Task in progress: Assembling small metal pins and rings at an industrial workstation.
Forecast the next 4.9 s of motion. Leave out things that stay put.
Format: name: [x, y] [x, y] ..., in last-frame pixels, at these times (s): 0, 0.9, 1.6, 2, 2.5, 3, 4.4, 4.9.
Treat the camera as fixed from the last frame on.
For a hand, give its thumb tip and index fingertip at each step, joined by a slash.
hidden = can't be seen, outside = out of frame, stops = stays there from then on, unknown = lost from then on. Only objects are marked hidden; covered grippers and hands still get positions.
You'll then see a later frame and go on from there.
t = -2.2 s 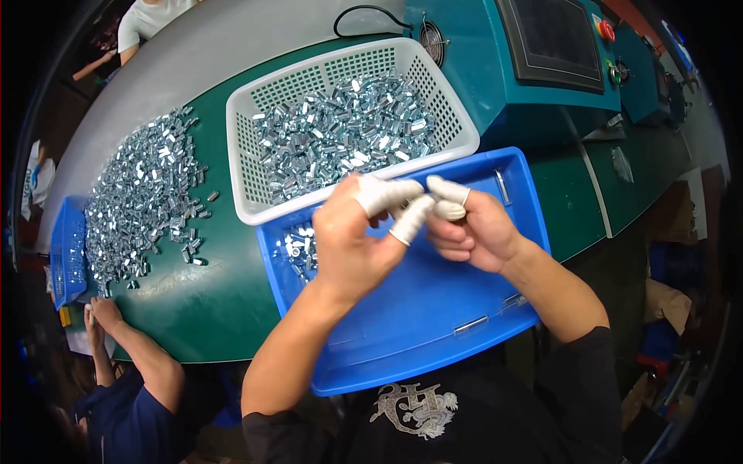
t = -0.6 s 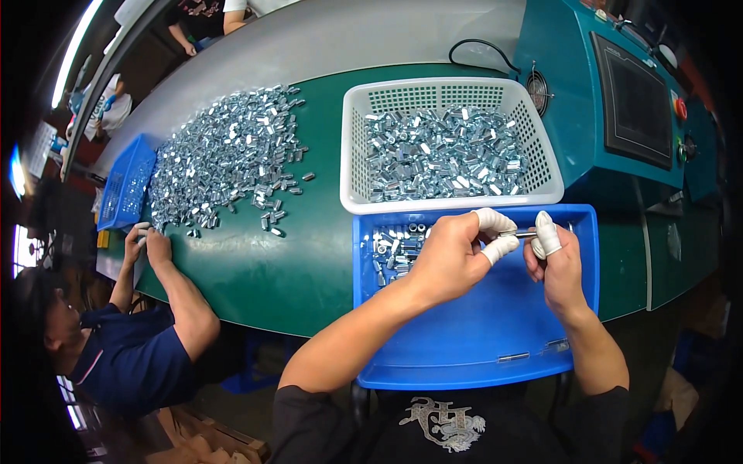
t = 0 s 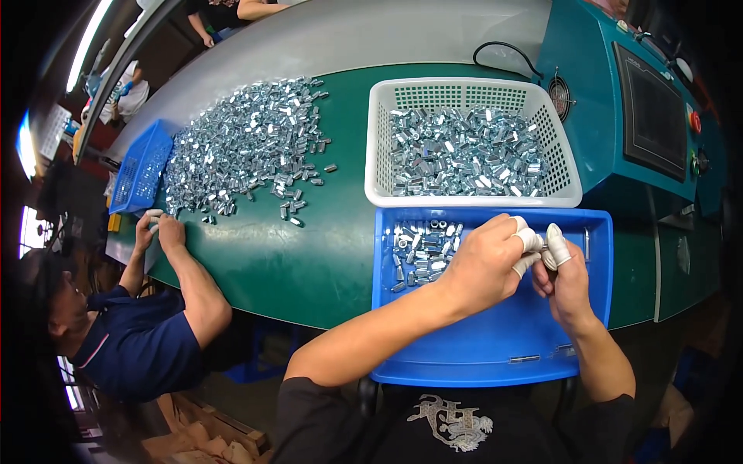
steel gauge pin: [542, 247] [557, 219] [553, 227] [546, 233] [541, 238] [547, 243] [543, 228] [535, 237]
silver hex coupling nut: hidden hidden hidden [529, 233] [527, 235] [533, 247] hidden hidden
left hand: [532, 257]/[538, 244] [486, 197]/[481, 171] [492, 282]/[490, 266] [523, 243]/[529, 229] [520, 241]/[524, 227] [529, 249]/[534, 239] [460, 279]/[457, 265] [509, 253]/[506, 239]
right hand: [555, 227]/[538, 254] [577, 209]/[559, 237] [574, 214]/[563, 254] [569, 220]/[555, 255] [558, 223]/[550, 270] [562, 223]/[552, 256] [561, 212]/[559, 260] [556, 221]/[546, 262]

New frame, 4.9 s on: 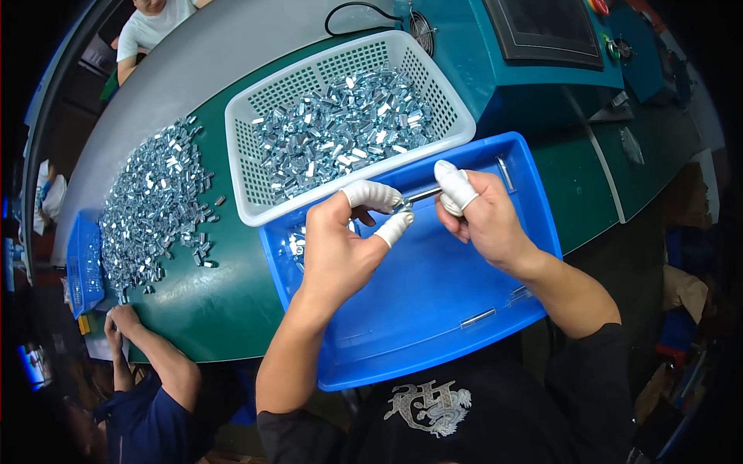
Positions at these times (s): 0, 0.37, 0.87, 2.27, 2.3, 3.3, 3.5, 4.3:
steel gauge pin: [425, 194] [425, 198] [426, 204] [435, 197] [434, 197] [436, 188] [439, 189] [431, 204]
left hand: [406, 220]/[395, 207] [412, 220]/[408, 201] [417, 220]/[415, 198] [353, 219]/[354, 219] [351, 217]/[352, 218] [418, 207]/[416, 191] [420, 205]/[418, 189] [430, 221]/[415, 189]

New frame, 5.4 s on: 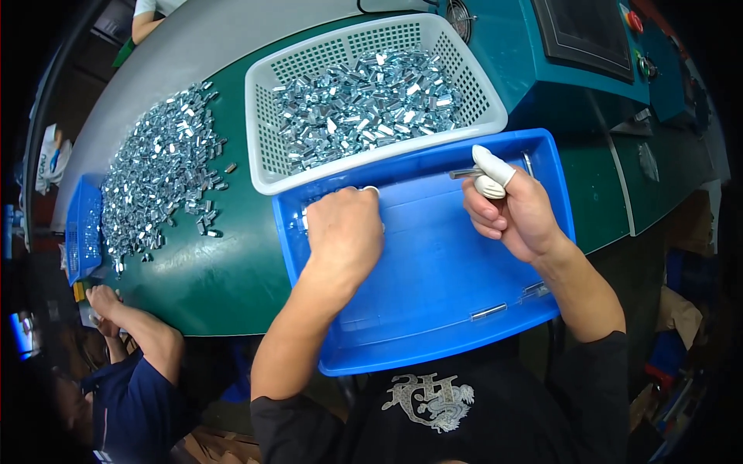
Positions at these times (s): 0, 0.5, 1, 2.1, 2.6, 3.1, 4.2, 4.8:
steel gauge pin: [466, 173] [478, 168] [464, 182] [460, 192] [462, 170] [459, 177] [456, 195] [455, 202]
silver hex coupling nut: hidden [430, 183] [436, 187] [448, 197] hidden hidden hidden hidden
left hand: [367, 219]/[362, 213] [438, 186]/[427, 172] [447, 195]/[441, 185] [454, 210]/[453, 183] [373, 203]/[355, 205] [373, 206]/[375, 202] [444, 203]/[439, 188] [454, 211]/[453, 193]
right hand: [485, 146]/[493, 201] [497, 145]/[490, 186] [480, 157]/[482, 201] [461, 166]/[420, 203] [481, 145]/[498, 200] [479, 149]/[490, 205] [465, 166]/[465, 213] [458, 173]/[429, 216]

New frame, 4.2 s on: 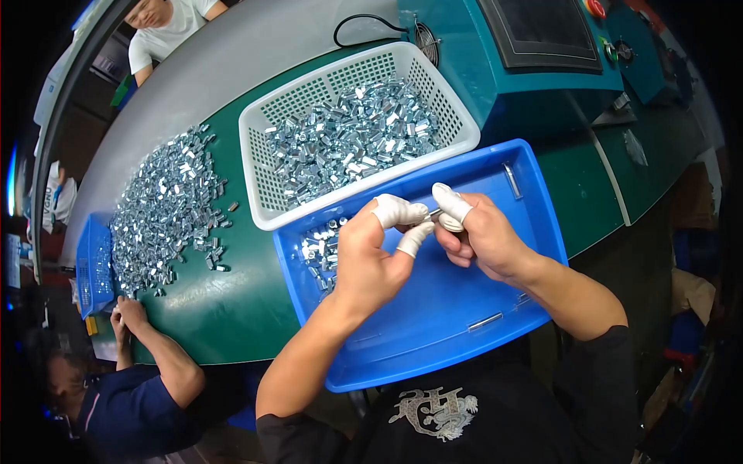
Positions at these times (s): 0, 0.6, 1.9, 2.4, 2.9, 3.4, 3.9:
steel gauge pin: [435, 213] [435, 219] [439, 194] [441, 202] [436, 213] [436, 214] [444, 192]
silver hex coupling nut: hidden hidden [416, 210] [417, 210] [419, 222] [424, 218] [334, 174]
left hand: [424, 222]/[418, 209] [433, 229]/[429, 212] [418, 222]/[416, 207] [413, 220]/[412, 197] [422, 232]/[423, 217] [421, 222]/[421, 233] [362, 186]/[343, 161]
right hand: [441, 185]/[446, 229] [435, 193]/[413, 236] [456, 169]/[460, 216] [459, 177]/[467, 227] [448, 189]/[456, 235] [447, 190]/[452, 236] [462, 168]/[466, 215]

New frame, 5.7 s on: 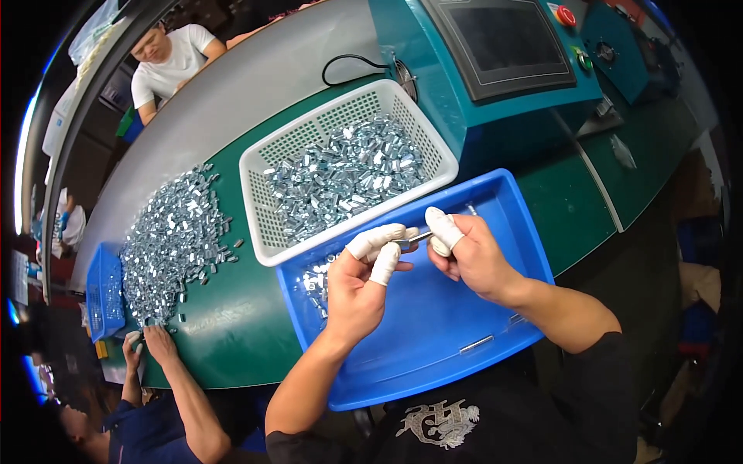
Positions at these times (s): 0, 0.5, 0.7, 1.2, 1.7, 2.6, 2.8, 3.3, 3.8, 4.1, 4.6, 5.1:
steel gauge pin: [421, 237] [418, 250] [430, 226] [430, 227] [427, 233] [425, 225] [432, 223] [423, 234] [422, 252] [422, 254] [419, 258] [428, 211]
silver hex coupling nut: [401, 244] [405, 256] [414, 230] [414, 233] [411, 240] hidden hidden hidden hidden hidden hidden hidden
silver hex coupling nut: hidden hidden hidden hidden hidden hidden hidden [387, 263] [405, 262] [408, 263] [410, 262] hidden
slim steel pin: hidden hidden hidden [386, 311] [442, 357] stops
left hand: [392, 248]/[398, 225] [409, 267]/[406, 247] [393, 274]/[385, 248] [366, 317]/[382, 292] [420, 274]/[410, 278] [338, 212]/[324, 201] [342, 251]/[326, 236] [393, 277]/[389, 260] [410, 274]/[406, 255] [414, 274]/[408, 252] [421, 267]/[409, 249] [348, 216]/[329, 194]
right hand: [433, 212]/[443, 254] [423, 228]/[438, 270] [441, 204]/[442, 247] [439, 203]/[434, 241] [435, 210]/[442, 248] [435, 205]/[436, 242] [446, 200]/[445, 239] [437, 206]/[444, 250] [429, 225]/[442, 265] [425, 231]/[435, 271] [417, 229]/[406, 272] [441, 192]/[453, 234]

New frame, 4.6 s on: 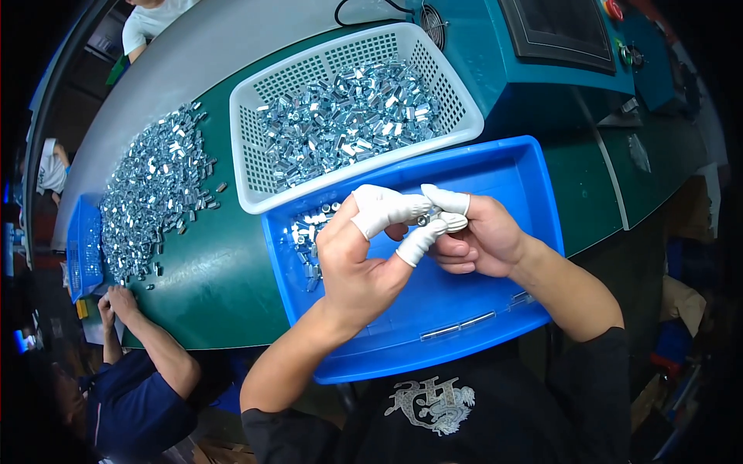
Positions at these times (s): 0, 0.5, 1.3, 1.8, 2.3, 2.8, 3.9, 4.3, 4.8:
steel gauge pin: [432, 217] [445, 166] [439, 192] [437, 207] [442, 211] [440, 201] [454, 132] [452, 160] [454, 172]
silver hex coupling nut: hidden hidden [408, 208] [417, 219] [423, 213] [429, 206] hidden hidden hidden
left hand: [435, 228]/[426, 205] [353, 159]/[334, 130] [412, 222]/[404, 205] [422, 225]/[416, 213] [420, 235]/[431, 217] [433, 230]/[411, 189] [330, 231]/[321, 213] [403, 207]/[392, 200] [425, 189]/[414, 177]
right hand: [433, 184]/[416, 232] [462, 147]/[470, 196] [459, 166]/[462, 215] [445, 179]/[450, 223] [448, 183]/[450, 224] [446, 176]/[445, 229] [472, 118]/[474, 162] [471, 138]/[459, 173] [472, 146]/[475, 189]

